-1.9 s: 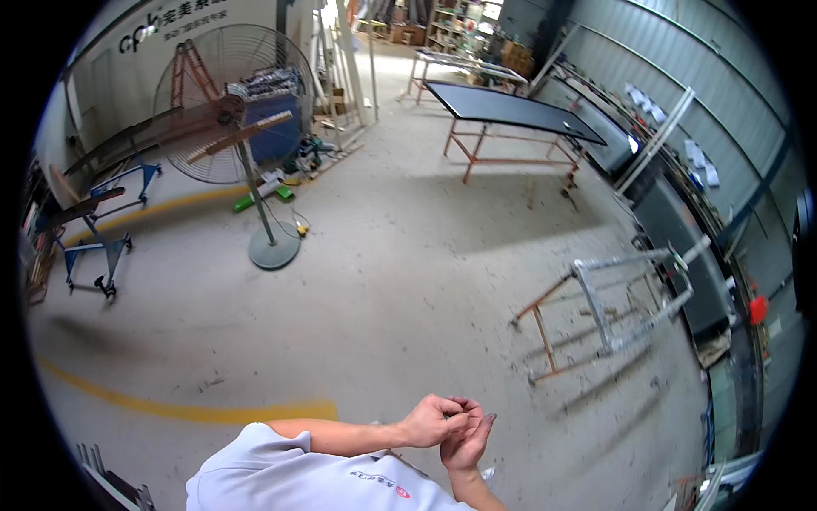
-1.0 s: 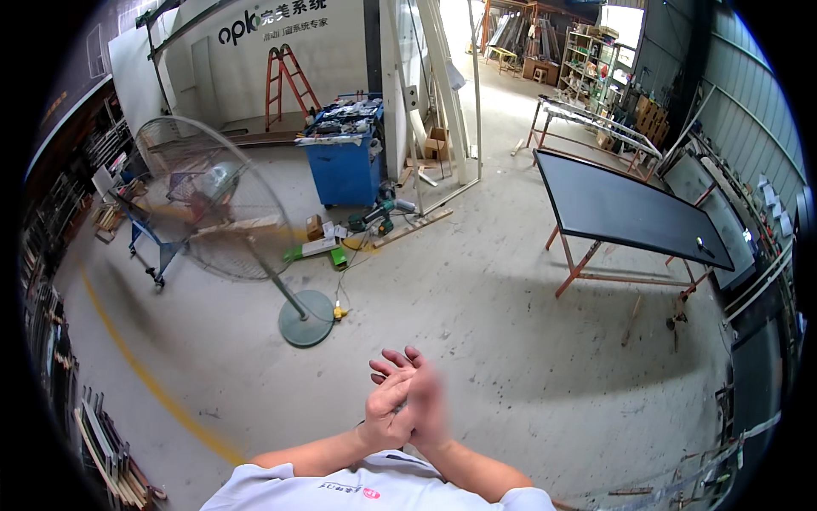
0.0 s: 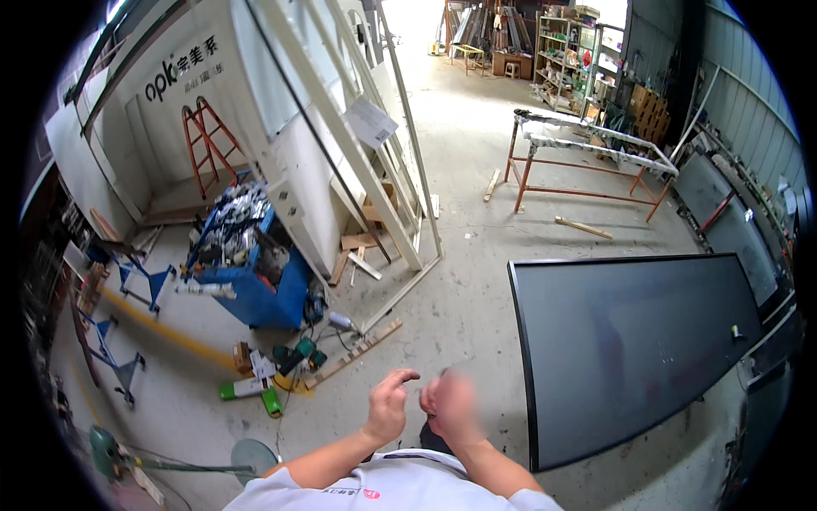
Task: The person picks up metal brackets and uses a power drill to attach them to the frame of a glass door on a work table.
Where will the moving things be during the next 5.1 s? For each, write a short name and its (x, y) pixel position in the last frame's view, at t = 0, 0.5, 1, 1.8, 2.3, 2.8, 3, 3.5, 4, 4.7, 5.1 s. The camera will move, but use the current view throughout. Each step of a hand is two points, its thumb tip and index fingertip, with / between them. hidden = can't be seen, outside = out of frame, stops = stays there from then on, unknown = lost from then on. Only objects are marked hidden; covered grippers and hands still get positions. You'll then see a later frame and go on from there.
crumpled plastic wad: (389, 413) (448, 206) (492, 124) (465, 79) (455, 65) (434, 54) (432, 53) (427, 47) (411, 47) (394, 47) (383, 52)
left hand: (404, 386)/(413, 374) (416, 192)/(441, 192) (487, 117)/(494, 122) (456, 79)/(459, 81) (455, 62)/(454, 60) (433, 52)/(431, 52) (433, 51)/(432, 51) (428, 46)/(428, 47) (410, 46)/(411, 47) (392, 46)/(392, 46) (387, 58)/(386, 60)
right hand: (446, 372)/(438, 397) (441, 197)/(440, 180) (492, 117)/(488, 117) (463, 75)/(464, 78) (455, 67)/(452, 67) (435, 52)/(430, 55) (436, 49)/(430, 53) (433, 43)/(430, 45) (411, 43)/(406, 46) (395, 48)/(393, 47) (384, 52)/(382, 51)

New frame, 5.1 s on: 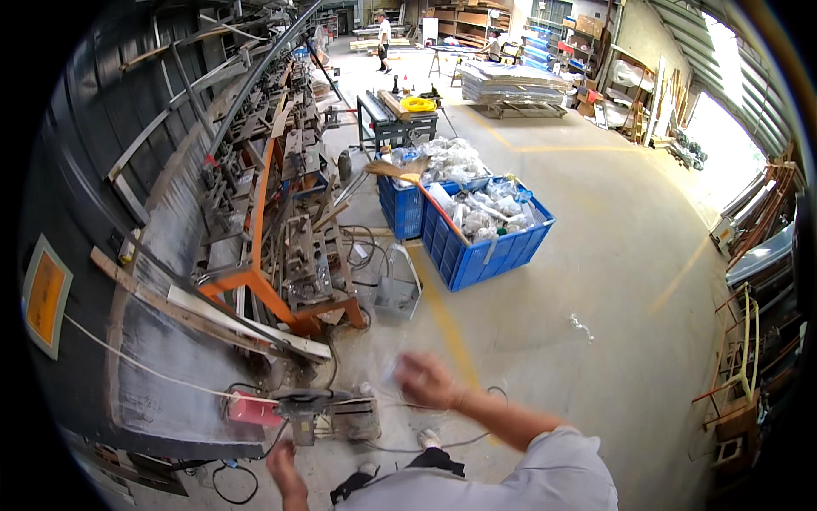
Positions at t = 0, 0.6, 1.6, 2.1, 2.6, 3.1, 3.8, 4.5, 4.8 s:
left hand: (281, 447)/(287, 441) (317, 498)/(323, 493) outside unknown
right hand: (404, 376)/(395, 360) (364, 453)/(361, 444) outside unknown

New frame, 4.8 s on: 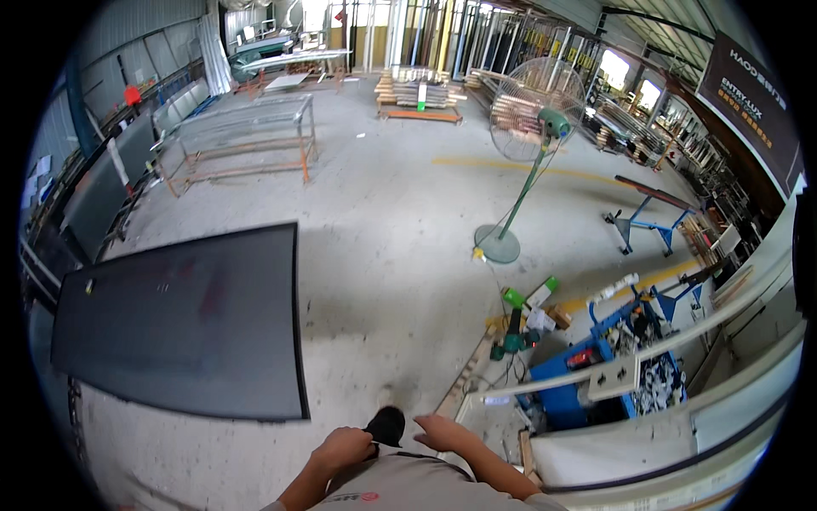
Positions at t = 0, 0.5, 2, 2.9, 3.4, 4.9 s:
white and green cardboard box: (421, 97) (421, 97) (421, 97) (421, 97) (421, 97) (426, 113)
left hand: (369, 452)/(359, 452) (409, 247)/(402, 250) (408, 120)/(407, 123) (421, 101)/(420, 104) (431, 82)/(433, 84) (412, 89)/(410, 89)
right hand: (418, 441)/(419, 425) (453, 301)/(460, 302) (442, 128)/(442, 133) (451, 103)/(452, 105) (459, 84)/(459, 87) (429, 112)/(429, 112)

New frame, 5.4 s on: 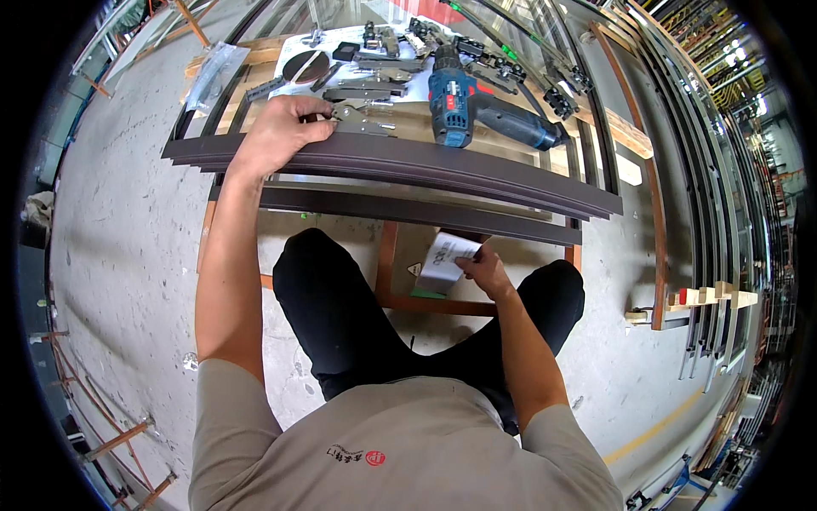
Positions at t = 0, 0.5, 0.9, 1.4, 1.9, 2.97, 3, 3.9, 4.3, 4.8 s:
metal roller bracket: (357, 124) (351, 122) (349, 113) (337, 107) (588, 172) (617, 203) (622, 206) (652, 217) (649, 218) (657, 215)
left hand: (330, 127)/(327, 112) (327, 123)/(323, 112) (331, 125)/(329, 115) (321, 135)/(320, 116) (312, 129)/(298, 134) (568, 206)/(573, 167) (569, 208)/(575, 170) (559, 205)/(577, 179) (563, 209)/(580, 181) (597, 208)/(587, 179)
right hand: (457, 260)/(462, 252) (448, 264)/(457, 258) (373, 139)/(387, 127) (349, 119)/(357, 102) (592, 198)/(604, 169) (627, 209)/(616, 197) (629, 211)/(617, 200) (625, 215)/(617, 207) (618, 215)/(610, 208) (593, 216)/(605, 186)

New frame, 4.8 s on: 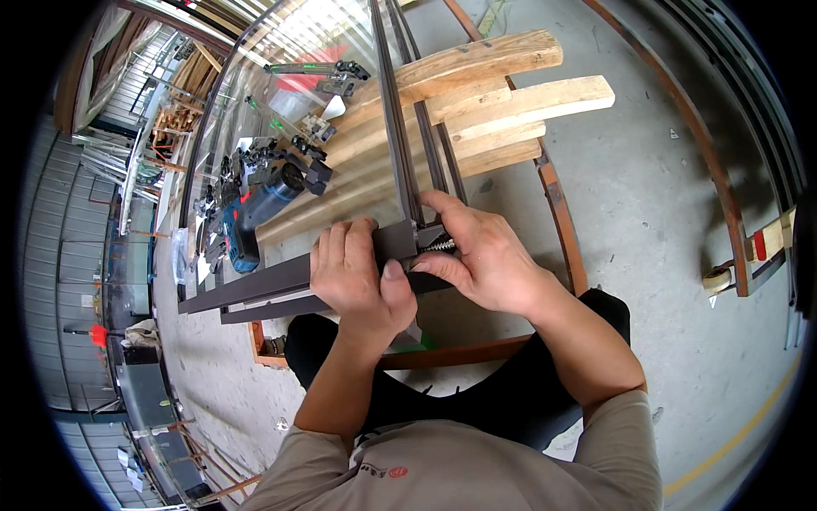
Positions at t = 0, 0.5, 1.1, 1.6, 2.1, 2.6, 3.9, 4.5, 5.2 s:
blue cordless drill: (239, 235) (239, 235) (239, 235) (239, 235) (239, 235) (182, 162) (589, 235) stops
left hand: (400, 253)/(372, 220) (373, 240)/(371, 223) (370, 244)/(365, 222) (379, 244)/(372, 225) (434, 234)/(416, 219) (413, 237)/(397, 233) (357, 245)/(357, 236) stops
right hand: (420, 259)/(425, 198) (418, 263)/(426, 212) (421, 260)/(433, 225) (452, 249)/(451, 234) (280, 208)/(241, 185) (245, 198)/(191, 100) (591, 281)/(552, 220) stops

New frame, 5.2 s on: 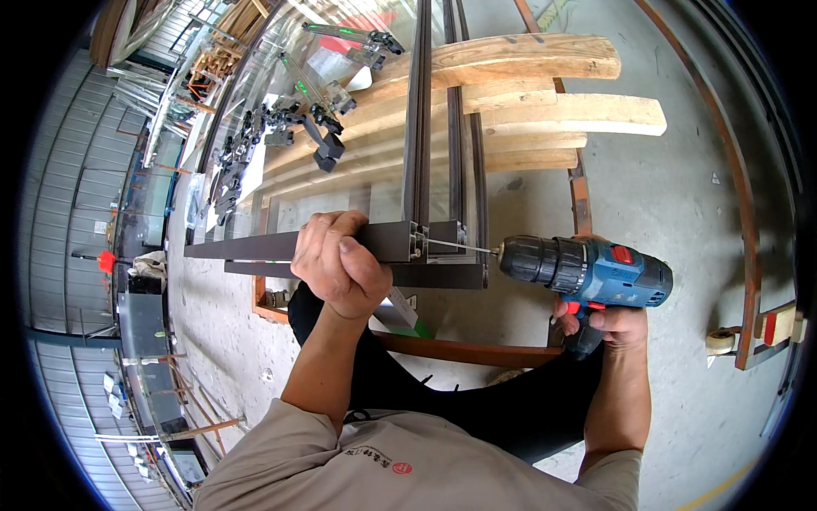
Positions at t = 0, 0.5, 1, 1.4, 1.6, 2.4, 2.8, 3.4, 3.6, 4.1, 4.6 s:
blue cordless drill: (606, 271) (622, 271) (611, 255) (595, 244) (594, 239) (583, 229) (580, 225) (575, 224) (580, 227) (609, 234) (654, 229)
left hand: (352, 234)/(359, 218) (348, 233)/(355, 220) (340, 231)/(351, 219) (335, 231)/(349, 221) (333, 232)/(346, 220) (328, 230)/(341, 216) (325, 231)/(339, 213) (327, 230)/(340, 214) (333, 231)/(343, 210) (358, 227)/(364, 223) (387, 235)/(377, 212)
right hand: (593, 323)/(570, 247) (606, 314)/(595, 214) (609, 305)/(586, 211) (595, 292)/(584, 226) (587, 283)/(584, 228) (587, 278)/(581, 225) (586, 278)/(581, 223) (580, 276)/(571, 222) (583, 275)/(574, 221) (592, 281)/(576, 196) (645, 271)/(645, 197)

